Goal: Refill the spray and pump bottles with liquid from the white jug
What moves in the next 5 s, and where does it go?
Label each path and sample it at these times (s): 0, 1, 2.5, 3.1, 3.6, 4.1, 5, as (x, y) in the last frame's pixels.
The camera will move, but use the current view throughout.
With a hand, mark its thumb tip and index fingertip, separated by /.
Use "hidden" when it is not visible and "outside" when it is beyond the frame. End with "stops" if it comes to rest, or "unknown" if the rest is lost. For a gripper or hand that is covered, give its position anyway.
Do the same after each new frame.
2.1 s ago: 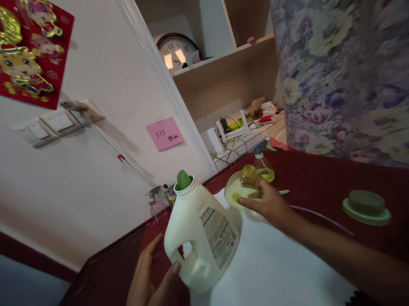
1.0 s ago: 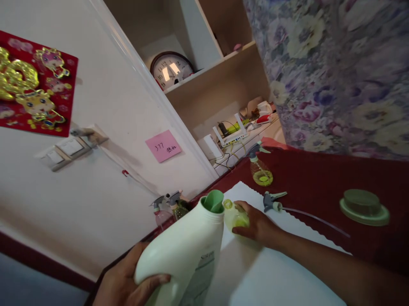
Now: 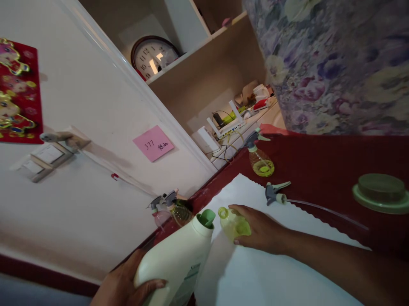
white detergent jug: (178, 268) (176, 263) (172, 261) stops
left hand: (166, 270)/(156, 267) (170, 262)/(158, 258) (162, 260)/(150, 257) (164, 257)/(153, 257) (163, 257)/(149, 257) stops

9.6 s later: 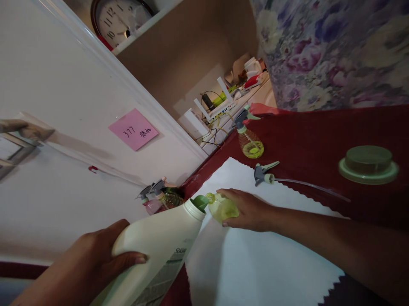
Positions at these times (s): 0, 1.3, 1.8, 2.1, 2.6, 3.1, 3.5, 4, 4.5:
white detergent jug: (153, 252) (155, 251) (155, 251) (154, 251) (154, 251) (154, 251) (160, 258) (144, 266) (169, 228)
round yellow spray bottle body: (223, 208) (224, 208) (224, 208) (224, 208) (223, 209) (223, 209) (223, 210) (220, 214) (217, 215)
left hand: (142, 248)/(132, 249) (144, 248)/(133, 248) (143, 248)/(134, 248) (142, 249)/(133, 248) (140, 251)/(133, 248) (142, 251)/(135, 248) (150, 257)/(139, 259) (122, 269)/(115, 267) (148, 239)/(143, 246)

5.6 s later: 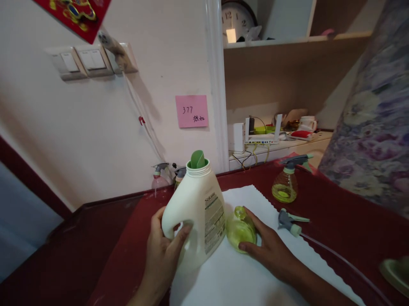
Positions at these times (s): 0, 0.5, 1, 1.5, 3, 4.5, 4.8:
round yellow spray bottle body: (241, 231) (241, 246) (243, 237) (245, 232) (259, 243) (259, 250) (259, 250)
gray and green spray head with tube: (289, 222) (289, 222) (286, 223) (303, 173) (258, 205) (253, 213) (254, 210)
left hand: (187, 221)/(170, 209) (208, 263)/(192, 236) (261, 252)/(231, 208) (263, 246)/(237, 210) (278, 269)/(250, 217) (259, 238)/(254, 215) (258, 238)/(254, 215)
right hand: (241, 242)/(242, 207) (271, 212)/(269, 204) (289, 232)/(282, 220) (304, 183)/(296, 170) (258, 217)/(254, 206) (262, 226)/(251, 210) (268, 200)/(257, 187)

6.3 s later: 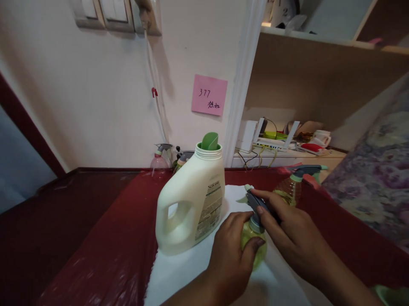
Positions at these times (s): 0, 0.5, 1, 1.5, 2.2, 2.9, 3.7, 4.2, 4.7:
round yellow spray bottle body: (254, 243) (253, 242) (253, 252) (262, 251) (269, 253) (271, 261) (330, 246) (341, 219) (320, 216)
gray and green spray head with tube: (258, 207) (257, 213) (255, 214) (267, 211) (281, 211) (293, 220) (364, 198) (377, 191) (336, 187)
left hand: (260, 239)/(258, 218) (266, 235)/(257, 220) (261, 231)/(260, 221) (266, 226)/(257, 225) (263, 229)/(256, 222) (261, 258)/(245, 210) (238, 246)/(228, 210) (234, 245)/(234, 221) (234, 248)/(238, 232)
right hand: (261, 208)/(250, 194) (261, 214)/(251, 196) (262, 216)/(252, 197) (262, 216)/(250, 197) (264, 215)/(251, 196) (269, 214)/(256, 189) (275, 231)/(279, 206) (309, 212)/(321, 205) (298, 220)/(308, 205)

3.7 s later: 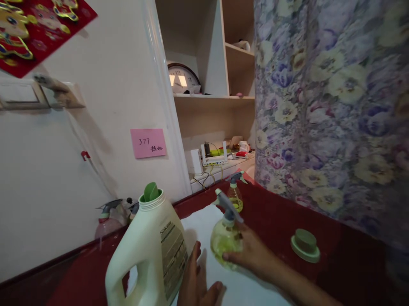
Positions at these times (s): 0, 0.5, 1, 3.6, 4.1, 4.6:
round yellow spray bottle body: (228, 243) (253, 212) (248, 215) hidden hidden (249, 226)
gray and green spray head with tube: (229, 207) (258, 187) (247, 190) hidden hidden (247, 198)
yellow spray bottle with peach trigger: (136, 219) (136, 219) (136, 219) hidden outside outside
left hand: (213, 279)/(197, 245) (212, 280)/(206, 253) (214, 284)/(213, 263) unknown
right hand: (228, 245)/(225, 221) (250, 212)/(255, 202) (249, 221)/(251, 205) unknown

